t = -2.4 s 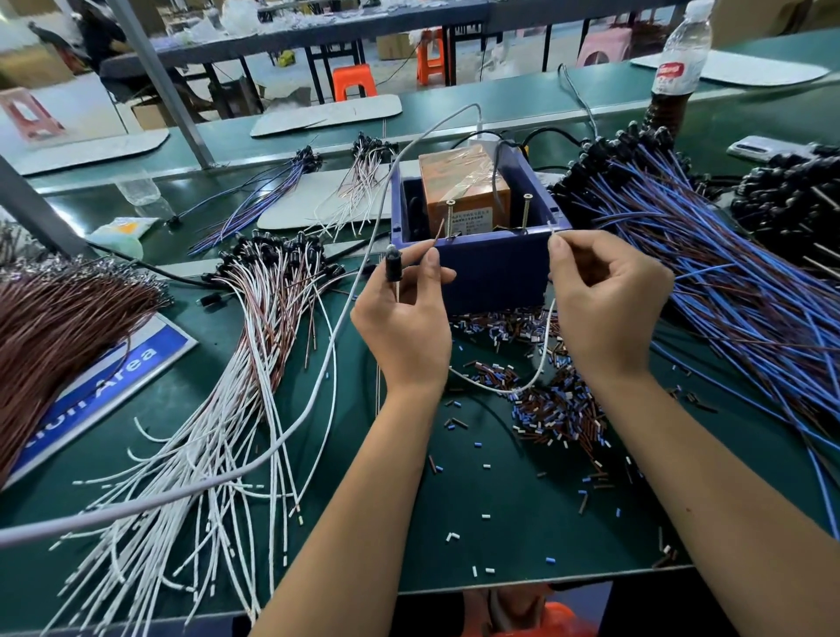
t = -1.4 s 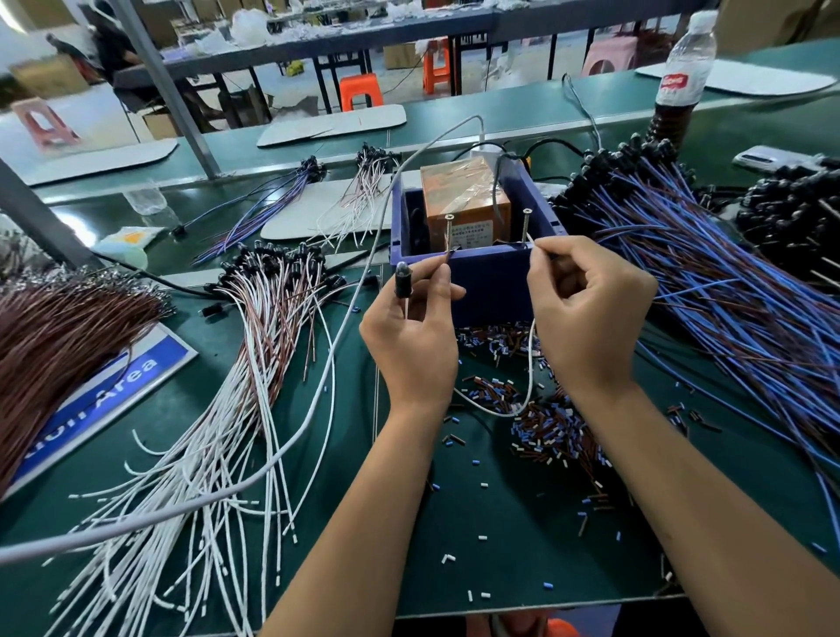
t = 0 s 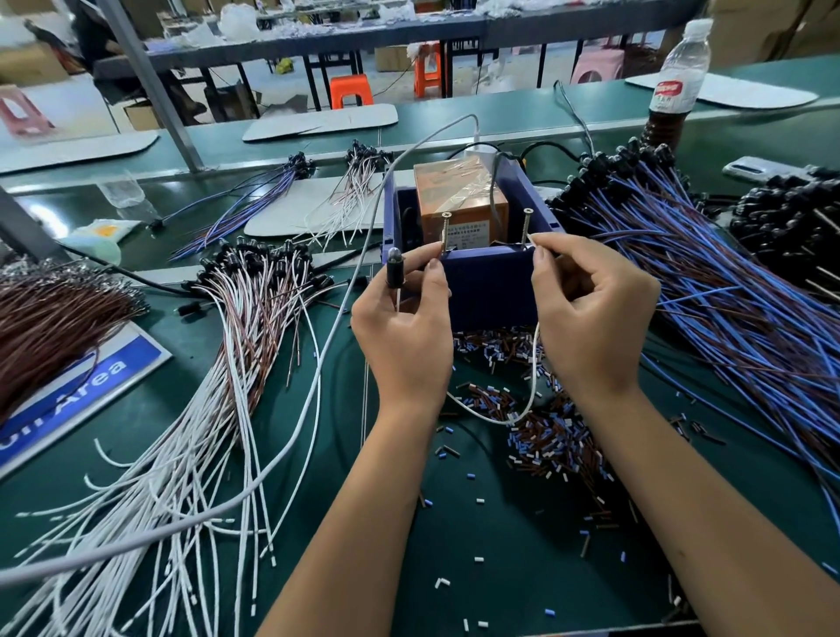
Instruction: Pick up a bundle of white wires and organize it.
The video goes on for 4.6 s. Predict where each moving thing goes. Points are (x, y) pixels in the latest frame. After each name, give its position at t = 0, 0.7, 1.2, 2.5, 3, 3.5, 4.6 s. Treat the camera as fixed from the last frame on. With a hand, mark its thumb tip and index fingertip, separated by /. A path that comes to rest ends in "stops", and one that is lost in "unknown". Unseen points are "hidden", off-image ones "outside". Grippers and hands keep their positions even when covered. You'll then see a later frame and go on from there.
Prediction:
small bulb with white and brown wires: (503, 422) (484, 403) (481, 402) (302, 47) (289, 74) (345, 184) hidden
left hand: (428, 268)/(435, 252) (420, 256)/(420, 261) (418, 252)/(421, 262) unknown
right hand: (548, 245)/(535, 237) (551, 233)/(545, 244) (548, 233)/(542, 248) (228, 27)/(252, 94) (292, 86)/(291, 107) (338, 168)/(358, 163) (308, 184)/(312, 174)

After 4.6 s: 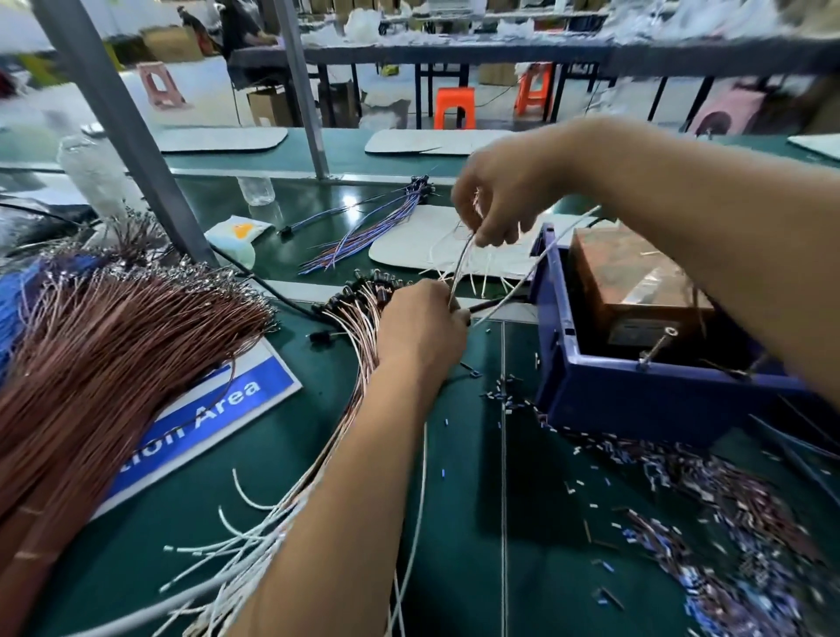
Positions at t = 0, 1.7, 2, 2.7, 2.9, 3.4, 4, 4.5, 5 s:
small bulb with white and brown wires: (459, 267) (460, 369) (506, 433) (678, 505) (647, 515) (662, 474) (737, 462) (712, 443) (743, 483)
right hand: (478, 241)/(485, 232) (477, 331)/(460, 390) (545, 366)/(542, 402) (684, 456)/(672, 468) (662, 494)/(647, 502) (695, 458)/(679, 481) (752, 443)/(733, 432) outside/(812, 417) outside

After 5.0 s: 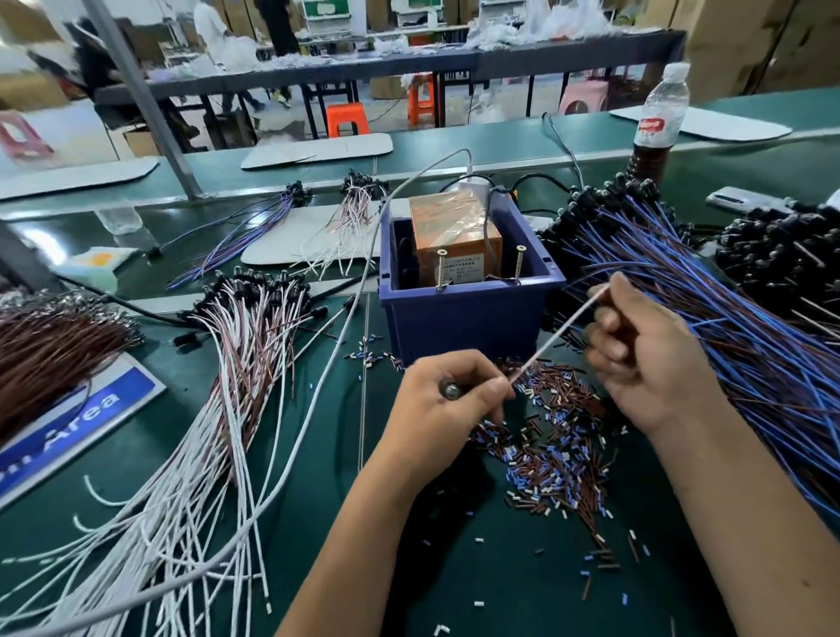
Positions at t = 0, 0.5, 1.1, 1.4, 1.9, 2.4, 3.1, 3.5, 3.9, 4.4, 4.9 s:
small bulb with white and brown wires: (528, 364) (486, 491) (477, 514) (476, 521) (483, 515) (501, 479) (483, 447) (485, 441) (489, 437) (491, 437) (674, 467)
left hand: (502, 382)/(509, 398) (479, 341)/(490, 353) (485, 354)/(501, 363) (485, 356)/(498, 367) (480, 351)/(495, 359) (468, 330)/(477, 336) (415, 289)/(424, 291) (423, 290)/(434, 289) (424, 295)/(433, 293) (422, 296)/(434, 297) (644, 283)/(664, 294)
right hand: (612, 274)/(598, 293) (502, 359)/(512, 376) (499, 335)/(494, 351) (508, 337)/(502, 349) (515, 323)/(496, 342) (526, 305)/(521, 321) (529, 287)/(531, 318) (524, 287)/(525, 317) (527, 283)/(532, 312) (527, 286)/(529, 315) (720, 282)/(719, 305)

